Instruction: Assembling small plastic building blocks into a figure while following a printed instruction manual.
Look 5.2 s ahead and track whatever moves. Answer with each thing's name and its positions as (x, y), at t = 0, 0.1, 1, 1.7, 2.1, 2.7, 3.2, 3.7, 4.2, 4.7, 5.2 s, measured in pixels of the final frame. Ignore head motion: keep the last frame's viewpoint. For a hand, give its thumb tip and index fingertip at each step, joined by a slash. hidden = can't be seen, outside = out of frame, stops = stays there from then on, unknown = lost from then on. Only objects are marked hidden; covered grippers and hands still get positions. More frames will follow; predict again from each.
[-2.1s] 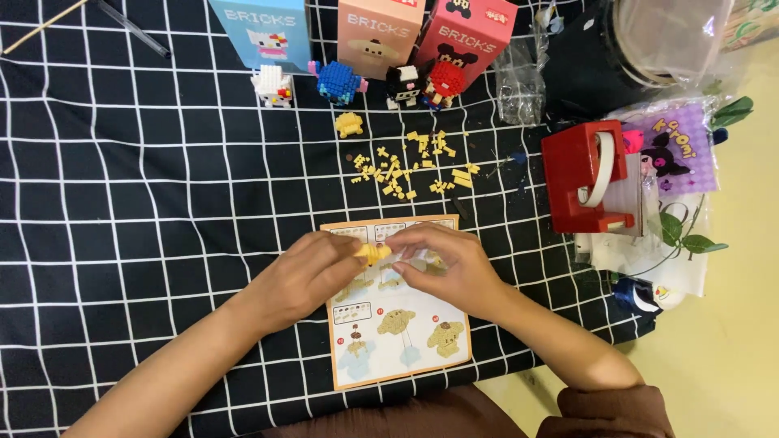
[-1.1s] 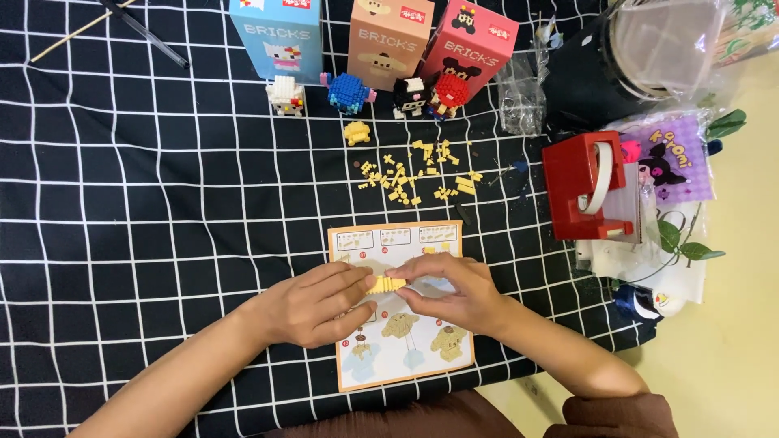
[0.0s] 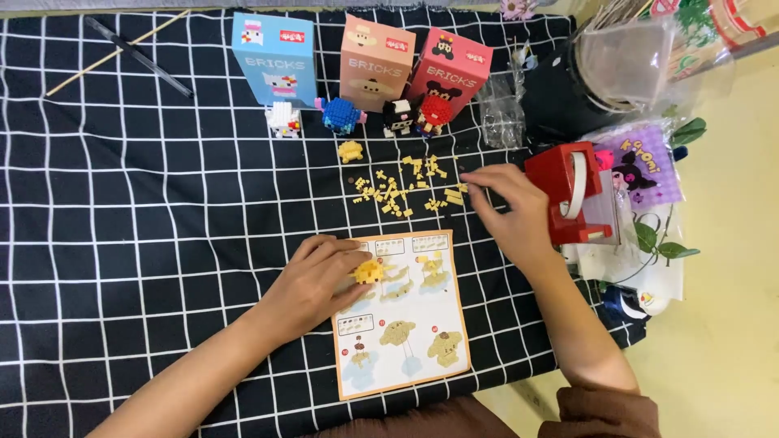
right hand: (471, 186)/(461, 178) (455, 182)/(444, 176) (436, 185)/(429, 180) (433, 184)/(424, 169) (433, 184)/(426, 177) (433, 185)/(427, 180) (435, 183)/(426, 182) (446, 175)/(428, 170) (456, 171)/(442, 158) (457, 202)/(442, 198) (448, 213)/(437, 210)

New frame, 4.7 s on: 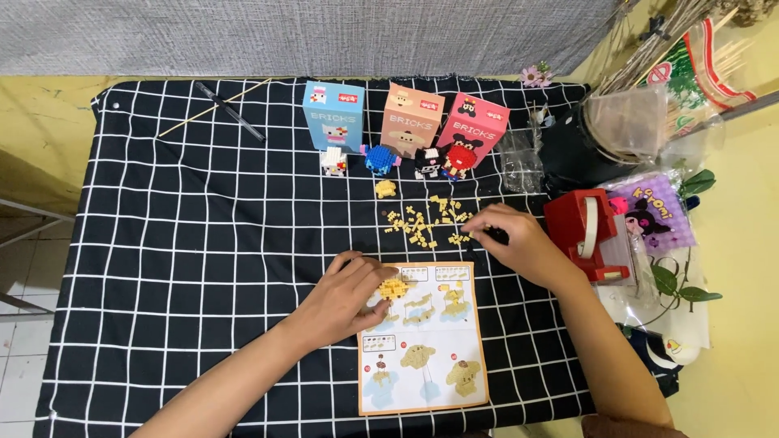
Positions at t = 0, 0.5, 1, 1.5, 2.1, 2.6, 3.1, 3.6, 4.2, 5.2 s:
partly built yellow brick figure: (393, 288) (393, 287) (394, 286) (394, 286) (394, 286) (395, 282) (382, 269) (388, 274) (388, 274) (389, 252)
orange-bordered instruction sheet: (420, 336) (420, 336) (420, 336) (420, 336) (420, 336) (420, 336) (420, 336) (420, 336) (415, 322) (414, 308)
left hand: (390, 300)/(396, 276) (390, 300)/(394, 277) (391, 299)/(395, 275) (389, 299)/(394, 275) (390, 301)/(396, 275) (389, 295)/(395, 271) (367, 282)/(370, 257) (378, 350)/(384, 306) (377, 384)/(382, 306) (382, 276)/(389, 256)
right hand: (476, 235)/(463, 230) (468, 245)/(458, 241) (481, 225)/(471, 221) (472, 220)/(466, 218) (480, 219)/(466, 212) (471, 221)/(465, 215) (473, 264)/(466, 260) (463, 376)/(454, 343) (461, 378)/(447, 315) (455, 282)/(436, 272)

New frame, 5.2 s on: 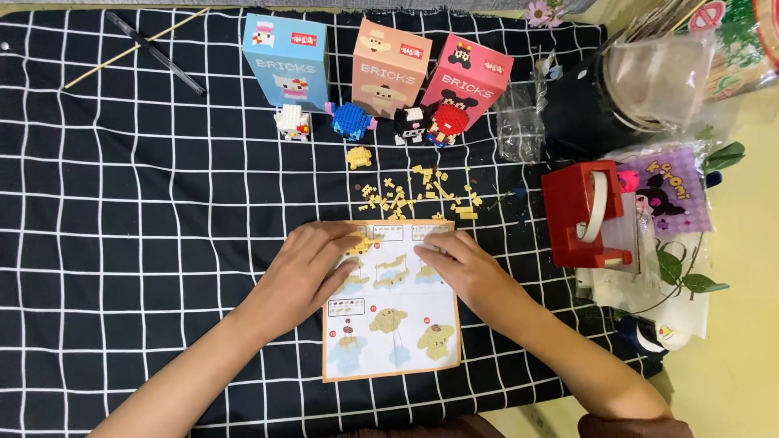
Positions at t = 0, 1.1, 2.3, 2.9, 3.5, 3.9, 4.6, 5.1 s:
partly built yellow brick figure: (359, 245) (360, 246) (357, 250) (355, 250) (353, 250) (353, 251) (364, 277) (365, 276)
orange-bordered instruction sheet: (391, 298) (396, 322) stops
small bunch of yellow bricks: hidden hidden (401, 318) (396, 324) (396, 325) (396, 327) (409, 341) (409, 341)
left hand: (354, 265)/(362, 243) (353, 265)/(360, 248) (355, 268)/(361, 243) (354, 269)/(356, 240) (352, 270)/(357, 239) (353, 271)/(358, 239) (364, 289)/(363, 273) (367, 290)/(364, 273)
right hand: (438, 266)/(417, 255) (394, 342)/(386, 317) (408, 317)/(401, 294) (407, 324)/(398, 320) (405, 330)/(395, 322) (403, 332)/(394, 323) (437, 174)/(428, 181) (428, 181)/(429, 181)

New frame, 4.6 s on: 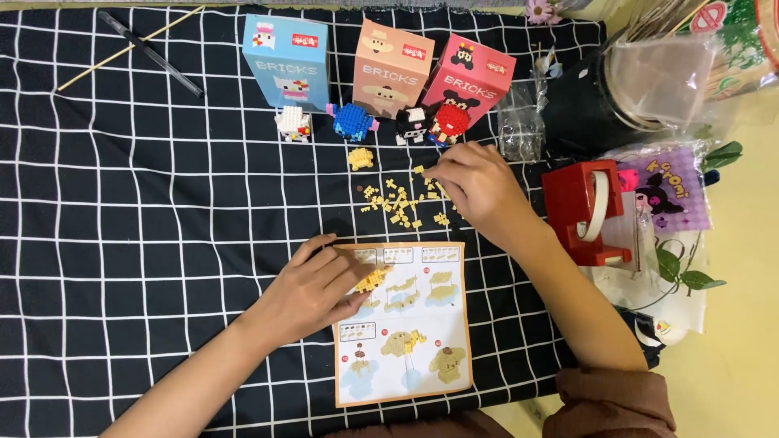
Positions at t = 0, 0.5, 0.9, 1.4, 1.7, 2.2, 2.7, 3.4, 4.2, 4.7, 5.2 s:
left hand: (368, 290)/(367, 275) (371, 291)/(368, 275) (370, 292)/(369, 273) (367, 290)/(368, 272) (368, 290)/(369, 271) (364, 289)/(365, 271) (363, 289)/(353, 286) (363, 290)/(363, 283) stops
right hand: (440, 174)/(431, 181) (431, 182)/(432, 181) (435, 185)/(435, 186) (435, 187)/(436, 187) (428, 189)/(424, 189) (396, 262)/(382, 263) (374, 286)/(372, 283) (398, 268)/(368, 252) (380, 273)/(377, 269) stops

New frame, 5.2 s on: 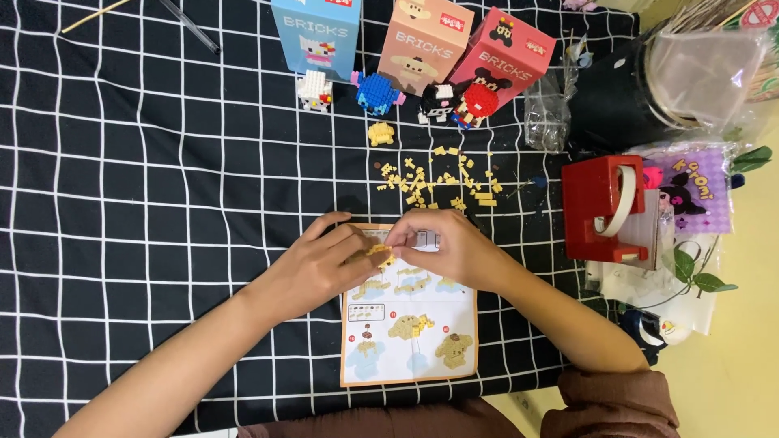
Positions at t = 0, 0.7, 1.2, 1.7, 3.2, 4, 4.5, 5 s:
partly built yellow brick figure: (381, 253) (385, 252) (383, 248) (387, 232) (368, 235) (367, 235) (374, 223) (384, 254)
left hand: (377, 269)/(378, 262) (376, 264)/(373, 258) (376, 259)/(374, 255) (376, 251)/(382, 247) (373, 246)/(376, 221) (377, 249)/(377, 224) (377, 247)/(374, 208) (375, 270)/(379, 244)
right hand: (396, 253)/(389, 248) (398, 243)/(387, 238) (398, 248)/(386, 221) (393, 248)/(388, 206) (387, 247)/(396, 213) (386, 242)/(391, 223) (399, 226)/(392, 212) (424, 155)/(418, 156)

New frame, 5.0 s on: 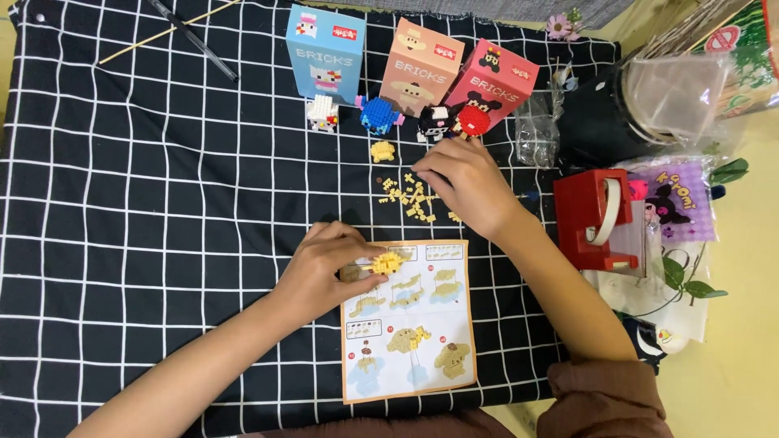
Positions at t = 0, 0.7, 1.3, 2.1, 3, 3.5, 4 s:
left hand: (377, 278)/(381, 253) (381, 280)/(382, 254) (378, 276)/(380, 255) (375, 275)/(376, 258) (372, 272)/(372, 274) (377, 276)/(373, 279) (371, 270)/(362, 276)
right hand: (422, 171)/(417, 172) (434, 234)/(441, 239) (434, 302)/(421, 301) (392, 277)/(394, 277) (387, 259)/(390, 263) (385, 264)/(385, 256) (445, 275)/(431, 268)

